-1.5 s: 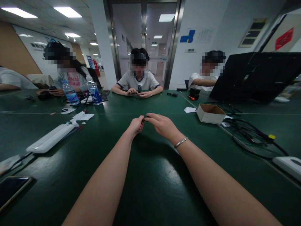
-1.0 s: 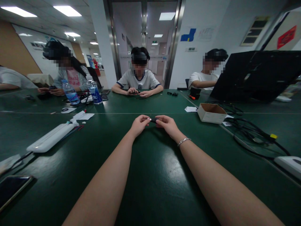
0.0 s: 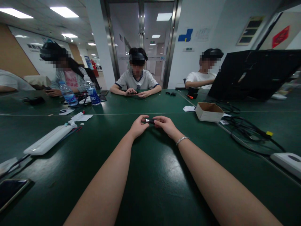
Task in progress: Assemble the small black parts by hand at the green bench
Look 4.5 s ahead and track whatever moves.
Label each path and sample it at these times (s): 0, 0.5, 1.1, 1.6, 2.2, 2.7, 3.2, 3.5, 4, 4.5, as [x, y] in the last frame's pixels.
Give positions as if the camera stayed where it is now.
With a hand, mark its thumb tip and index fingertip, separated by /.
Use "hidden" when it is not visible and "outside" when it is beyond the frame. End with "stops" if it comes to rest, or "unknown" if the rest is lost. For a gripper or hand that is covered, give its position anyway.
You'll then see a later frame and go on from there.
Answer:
right hand: [153, 122]/[153, 119] [153, 123]/[152, 119] [153, 123]/[152, 119] [153, 123]/[153, 119] [154, 118]/[152, 118] [154, 122]/[157, 113] [154, 119]/[155, 114] [155, 119]/[156, 114] [152, 123]/[154, 112] [153, 121]/[152, 116]

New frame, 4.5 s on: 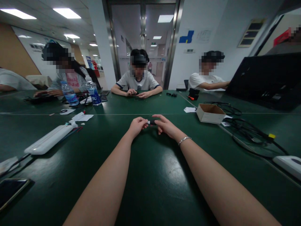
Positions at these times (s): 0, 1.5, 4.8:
right hand: [154, 122]/[153, 117] [151, 129]/[149, 124] unknown

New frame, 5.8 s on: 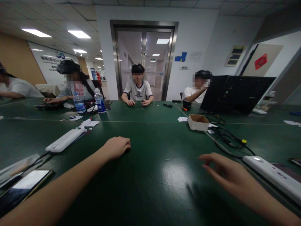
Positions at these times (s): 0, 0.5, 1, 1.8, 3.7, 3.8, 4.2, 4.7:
left hand: [130, 146]/[129, 148] [149, 130]/[150, 129] [147, 125]/[147, 130] [144, 123]/[145, 127] [143, 122]/[144, 132] [142, 122]/[144, 132] [144, 123]/[145, 130] [145, 125]/[144, 129]
right hand: [206, 170]/[201, 163] [150, 125]/[150, 127] stops

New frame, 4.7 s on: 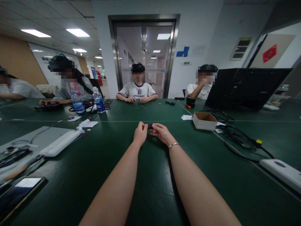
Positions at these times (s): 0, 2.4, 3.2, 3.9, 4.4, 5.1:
left hand: [146, 125]/[145, 129] [148, 127]/[147, 124] [151, 128]/[154, 126] [145, 125]/[146, 123] [146, 126]/[147, 125] [146, 126]/[148, 125]

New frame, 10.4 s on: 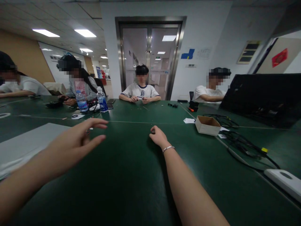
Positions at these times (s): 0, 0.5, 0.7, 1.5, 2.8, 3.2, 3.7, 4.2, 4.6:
left hand: [116, 134]/[115, 123] [149, 132]/[151, 129] [143, 134]/[148, 131] [141, 133]/[146, 131] [146, 133]/[148, 129] [147, 132]/[149, 130] [147, 130]/[148, 130] [146, 128]/[147, 133] [146, 126]/[146, 135]

